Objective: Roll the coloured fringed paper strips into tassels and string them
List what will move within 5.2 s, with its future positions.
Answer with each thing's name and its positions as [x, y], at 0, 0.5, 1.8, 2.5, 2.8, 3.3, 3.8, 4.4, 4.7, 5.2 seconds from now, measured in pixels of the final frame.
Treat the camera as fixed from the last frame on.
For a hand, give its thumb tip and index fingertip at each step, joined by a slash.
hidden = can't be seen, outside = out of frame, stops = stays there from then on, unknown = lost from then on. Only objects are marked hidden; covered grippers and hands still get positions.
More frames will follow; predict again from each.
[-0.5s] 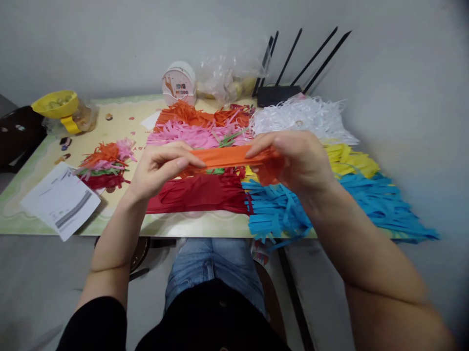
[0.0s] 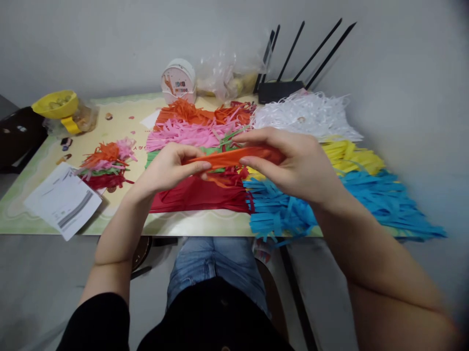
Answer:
orange fringed paper strip: [226, 158] [216, 151] [212, 165] [211, 178] [221, 177] [212, 157] [197, 161] [209, 173] [204, 174] [208, 172]
left hand: [218, 167]/[205, 176] [194, 155]/[194, 159] [194, 166]/[196, 169] [204, 177]/[208, 179] [213, 176]/[210, 171] [208, 160]/[213, 153] [176, 116]/[186, 127] [194, 150]/[186, 151] [194, 153]/[187, 155] [204, 145]/[195, 150]
right hand: [240, 160]/[231, 149] [237, 153]/[232, 150] [230, 168]/[225, 165] [228, 195]/[215, 185] [214, 187]/[216, 192] [211, 157]/[205, 160] [282, 132]/[278, 134] [271, 149]/[268, 149] [283, 141]/[277, 135] [223, 151]/[218, 149]

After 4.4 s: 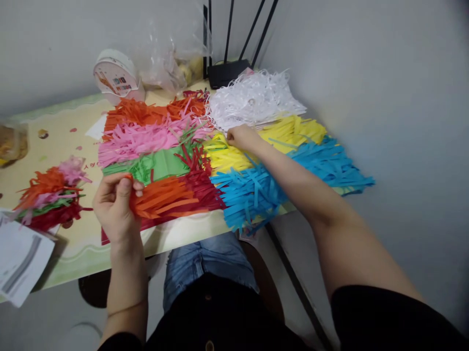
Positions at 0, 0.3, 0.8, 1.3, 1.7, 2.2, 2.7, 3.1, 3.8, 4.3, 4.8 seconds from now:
orange fringed paper strip: [160, 197] [158, 196] [173, 182] [121, 203] [157, 188] [162, 194] [165, 196] [165, 198] [172, 216] [168, 215] [4, 162]
left hand: [132, 179]/[128, 178] [134, 180]/[131, 180] [155, 159]/[149, 166] [64, 195]/[67, 193] [135, 174]/[134, 174] [150, 185]/[151, 186] [154, 196]/[155, 197] [152, 198]/[152, 200] [145, 212]/[155, 210] [135, 210]/[145, 212] [19, 174]/[10, 177]
right hand: [230, 141]/[229, 141] [238, 132]/[233, 127] [181, 158]/[175, 156] [194, 151]/[191, 154] [193, 152]/[194, 153] [150, 191]/[155, 186] [146, 203]/[153, 193] [147, 204]/[155, 197] [143, 213]/[151, 210] [123, 202]/[137, 195] [176, 188]/[170, 177]

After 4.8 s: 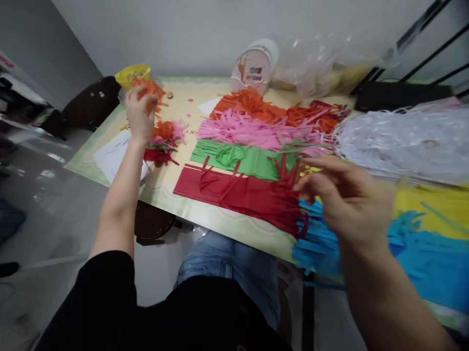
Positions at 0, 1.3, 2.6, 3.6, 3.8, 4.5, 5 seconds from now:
orange fringed paper strip: [150, 93] [158, 123] stops
blue fringed paper strip: hidden outside hidden [307, 112] [306, 134] [300, 150] [304, 138]
left hand: [162, 104]/[155, 104] outside unknown
right hand: [308, 173]/[303, 160] outside outside [346, 113]/[344, 114] [376, 121]/[362, 125] [338, 148]/[321, 111] [331, 150]/[346, 160]

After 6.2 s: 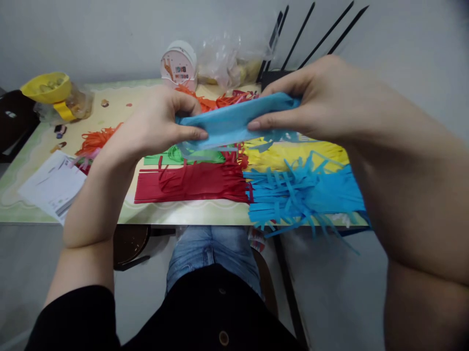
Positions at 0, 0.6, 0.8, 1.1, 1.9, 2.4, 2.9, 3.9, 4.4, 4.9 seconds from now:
blue fringed paper strip: [229, 124] [223, 123] [222, 132] [221, 135] [221, 139] [220, 147] [218, 142] [215, 147] [214, 139] [213, 126]
left hand: [207, 142]/[192, 134] [198, 125]/[196, 119] [193, 128]/[189, 139] [197, 131]/[184, 142] [196, 141]/[195, 146] [206, 151]/[197, 144] [200, 146]/[198, 144] [208, 152]/[206, 151] [210, 137]/[208, 133] [211, 115]/[208, 122]
right hand: [241, 132]/[251, 126] [244, 132]/[247, 121] [248, 132]/[248, 132] [250, 131]/[249, 140] [247, 137]/[243, 138] [237, 149]/[239, 144] [233, 146]/[231, 140] [228, 158]/[217, 159] [208, 141]/[212, 144] [203, 113]/[203, 119]

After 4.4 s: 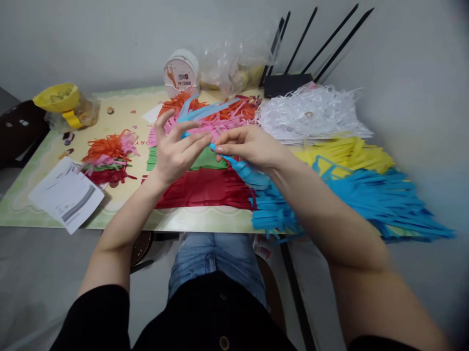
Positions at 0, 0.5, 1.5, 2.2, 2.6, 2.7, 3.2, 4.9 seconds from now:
blue fringed paper strip: [215, 148] [239, 122] [216, 134] [202, 141] [201, 147] [202, 148] [201, 145] [195, 152]
left hand: [212, 146]/[210, 142] [212, 125]/[209, 131] [201, 130]/[194, 132] [213, 138]/[210, 143] [214, 141]/[211, 146] [214, 141]/[210, 145] [213, 139]/[207, 144] [213, 139]/[211, 146]
right hand: [208, 152]/[213, 153] [204, 124]/[204, 128] [268, 136]/[266, 136] [209, 141]/[215, 138] [206, 139]/[212, 141] [206, 139]/[213, 141] [209, 137]/[209, 136] [216, 128]/[215, 134]

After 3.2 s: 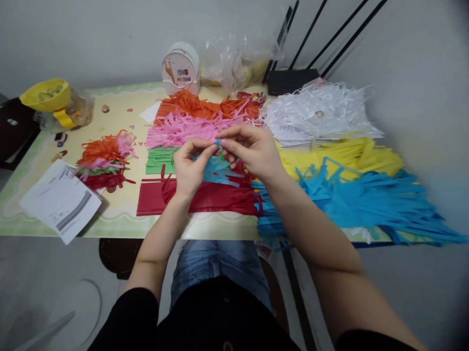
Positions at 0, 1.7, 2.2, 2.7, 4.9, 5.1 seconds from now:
blue fringed paper strip: [218, 165] [211, 176] [77, 127] [93, 152] stops
blue fringed paper strip: hidden hidden hidden [342, 198] hidden [255, 120]
left hand: [221, 145]/[212, 149] [221, 146]/[217, 151] [92, 124]/[86, 120] [143, 131]/[143, 126] unknown
right hand: [217, 144]/[215, 140] [225, 133]/[223, 139] [262, 156]/[265, 127] [409, 203]/[401, 203] [364, 208]/[386, 226] [354, 193]/[359, 164]

